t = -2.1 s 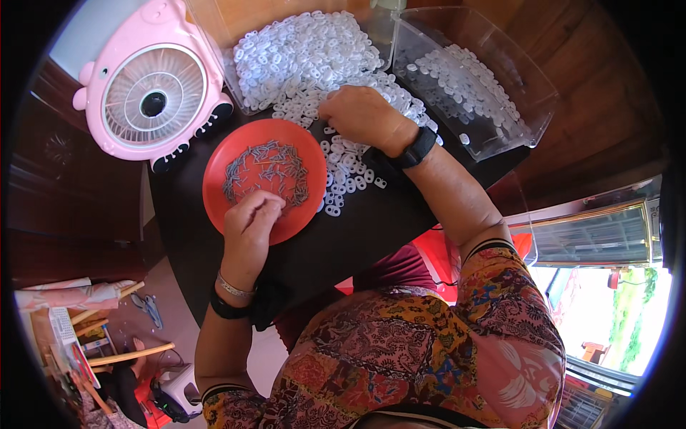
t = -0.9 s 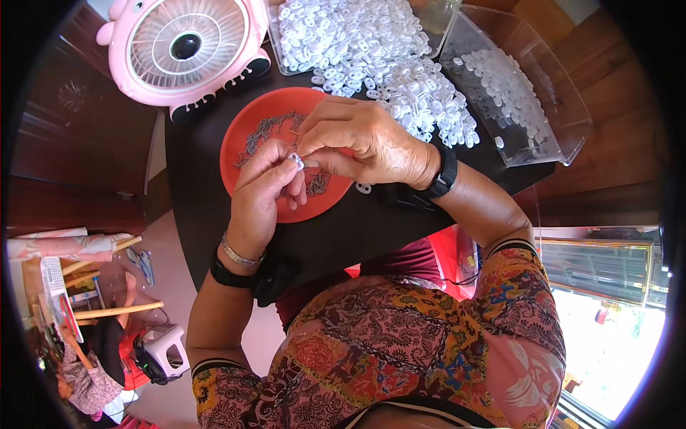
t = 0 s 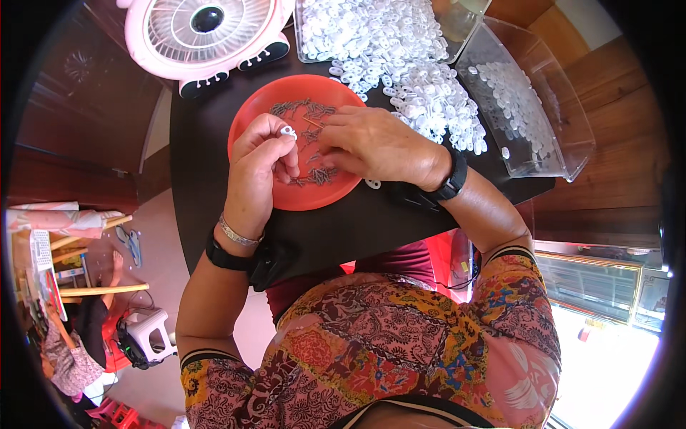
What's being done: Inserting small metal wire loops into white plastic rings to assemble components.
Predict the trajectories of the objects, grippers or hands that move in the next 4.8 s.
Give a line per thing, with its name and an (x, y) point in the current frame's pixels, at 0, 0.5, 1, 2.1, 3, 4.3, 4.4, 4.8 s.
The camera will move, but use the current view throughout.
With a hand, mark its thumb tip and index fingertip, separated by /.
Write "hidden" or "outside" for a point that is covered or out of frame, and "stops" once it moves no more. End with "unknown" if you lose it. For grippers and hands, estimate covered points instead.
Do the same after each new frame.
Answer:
white plastic two-hole ring: (288, 132) (279, 127) (309, 143) (300, 141) (308, 143) (319, 160) (319, 160) (312, 153)
small metal wire pin: hidden hidden (317, 134) (311, 136) (312, 136) (316, 154) (316, 154) (316, 147)
left hand: (286, 135)/(290, 140) (276, 129)/(283, 137) (307, 144)/(313, 152) (297, 144)/(302, 153) (307, 147)/(307, 157) (317, 157)/(318, 173) (317, 158)/(317, 174) (309, 155)/(311, 169)
right hand: (333, 160)/(337, 150) (330, 149)/(333, 141) (325, 127)/(329, 130) (327, 135)/(329, 134) (323, 139)/(323, 141) (330, 151)/(334, 151) (330, 152)/(334, 153) (353, 106)/(354, 101)

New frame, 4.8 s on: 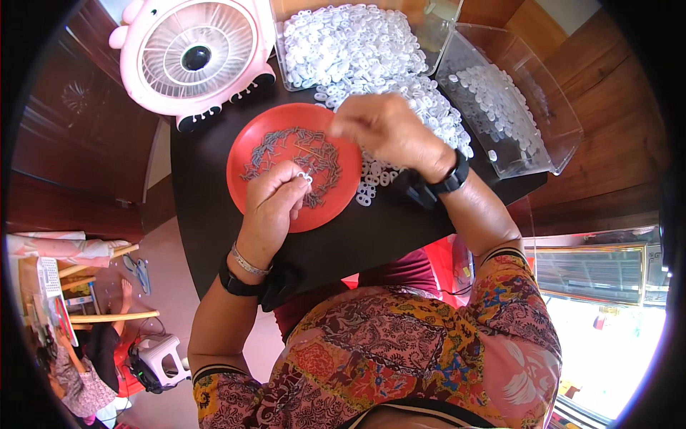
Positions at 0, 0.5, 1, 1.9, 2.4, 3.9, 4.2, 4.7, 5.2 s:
white plastic oval cap: hidden hidden (355, 102) (308, 167) (310, 156) (307, 166) (310, 156) (310, 160) (306, 166)
small metal wire pin: (309, 172) (303, 169) (304, 168) (303, 167) (303, 167) (296, 163) (298, 164) (305, 169) hidden
right hand: (339, 130)/(340, 125) (372, 108)/(378, 104) (364, 107)/(359, 98) (316, 167)/(310, 164) (320, 153)/(314, 146) (314, 174)/(303, 164) (318, 156)/(307, 150) (318, 157)/(305, 152) (315, 168)/(306, 163)

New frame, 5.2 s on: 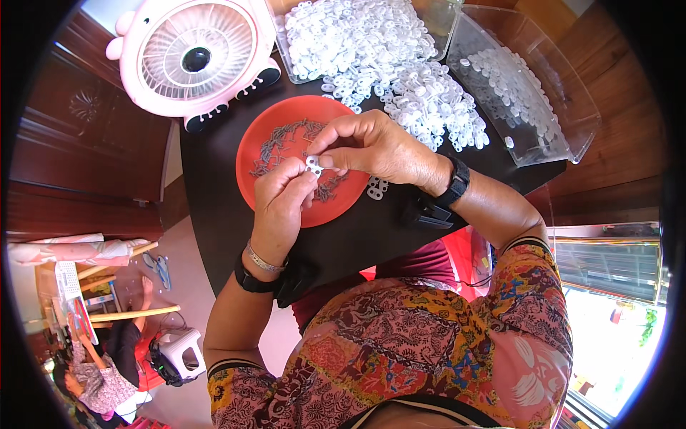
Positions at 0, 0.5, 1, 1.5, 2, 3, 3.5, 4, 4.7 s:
white plastic oval cap: (313, 161) (313, 160) (316, 165) (320, 169) (324, 173) hidden hidden hidden hidden
white plastic two-hole ring: hidden hidden hidden hidden hidden hidden hidden (379, 148) (282, 147)
left hand: (310, 174)/(311, 189) (306, 168)/(318, 177) (308, 166)/(323, 172) (303, 165)/(323, 175) (310, 170)/(328, 183) (296, 159)/(311, 168) (305, 162)/(318, 174) (304, 158)/(317, 167) (277, 146)/(290, 156)
right hand: (322, 162)/(312, 157) (319, 183)/(310, 161) (321, 185)/(305, 160) (323, 187)/(313, 164) (327, 187)/(320, 167) (543, 49)/(542, 34) (456, 160)/(456, 153) (383, 150)/(384, 145) (305, 155)/(303, 150)

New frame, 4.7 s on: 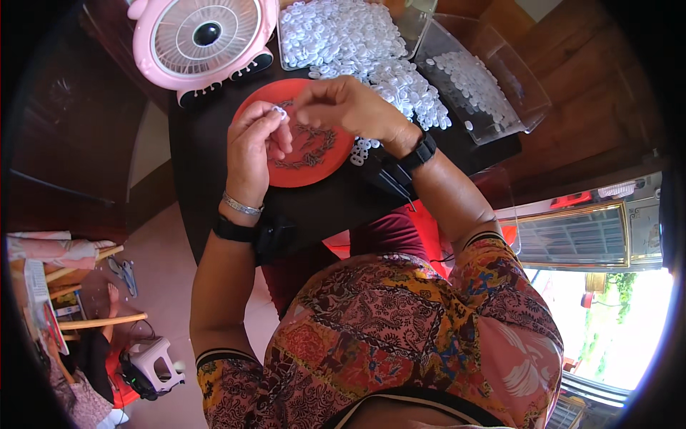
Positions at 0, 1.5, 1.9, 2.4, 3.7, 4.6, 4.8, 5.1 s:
white plastic two-hole ring: (280, 112) (284, 120) (284, 122) (286, 124) (292, 128) (287, 125) (289, 127) (293, 129)
small metal wire pin: hidden hidden (291, 108) (285, 117) hidden (291, 121) stops
left hand: (276, 110)/(286, 121) (281, 119)/(292, 129) (281, 123)/(288, 135) (284, 127)/(287, 138) (289, 131)/(289, 146) (284, 126)/(287, 141) (286, 128)/(288, 142) (291, 130)/(290, 147)
right hand: (302, 118)/(298, 117) (290, 111)/(288, 115) (297, 99)/(296, 110) (288, 114)/(286, 122) (296, 122)/(302, 123) stops

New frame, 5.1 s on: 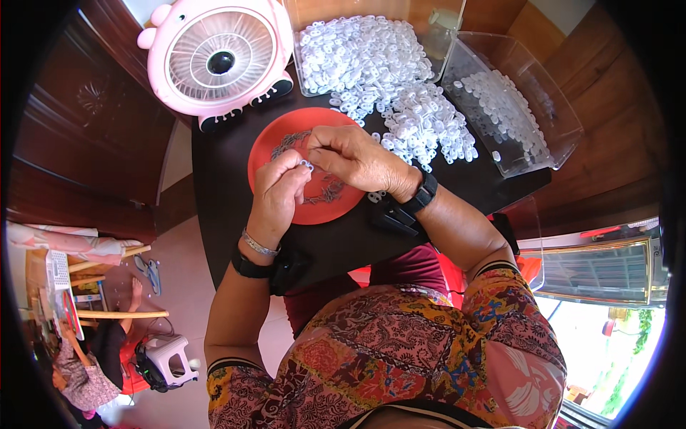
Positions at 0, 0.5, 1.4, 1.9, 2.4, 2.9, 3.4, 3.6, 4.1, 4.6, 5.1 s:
white plastic oval cap: hidden hidden hidden hidden hidden hidden (332, 115) (314, 143) (309, 145) stops
small metal wire pin: (308, 158) (300, 153) (319, 167) (318, 163) (308, 158) stops
right hand: (312, 158)/(315, 159) (342, 114)/(347, 109) (362, 117)/(361, 116) (367, 114)/(370, 112) (374, 109)/(373, 111) (361, 125)/(355, 121) (337, 121)/(338, 115) (321, 139)/(314, 135) stops

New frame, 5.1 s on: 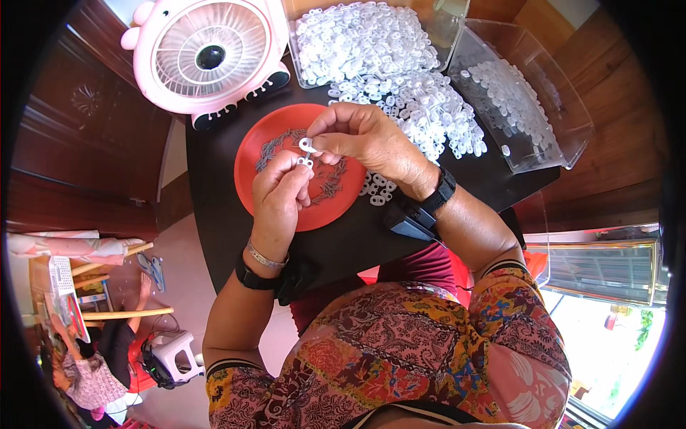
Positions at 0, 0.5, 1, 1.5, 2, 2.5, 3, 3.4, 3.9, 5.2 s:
white plastic two-hole ring: (304, 162) (302, 161) (286, 154) (284, 152) (284, 153) (290, 154) (311, 161) (306, 164) (311, 167) (306, 162)
left hand: (303, 166)/(310, 175) (300, 165)/(307, 174) (285, 157)/(294, 168) (282, 154)/(290, 167) (283, 155)/(290, 168) (288, 157)/(295, 167) (306, 167)/(316, 165) (303, 166)/(307, 179) (308, 170)/(308, 181) (304, 164)/(305, 178)

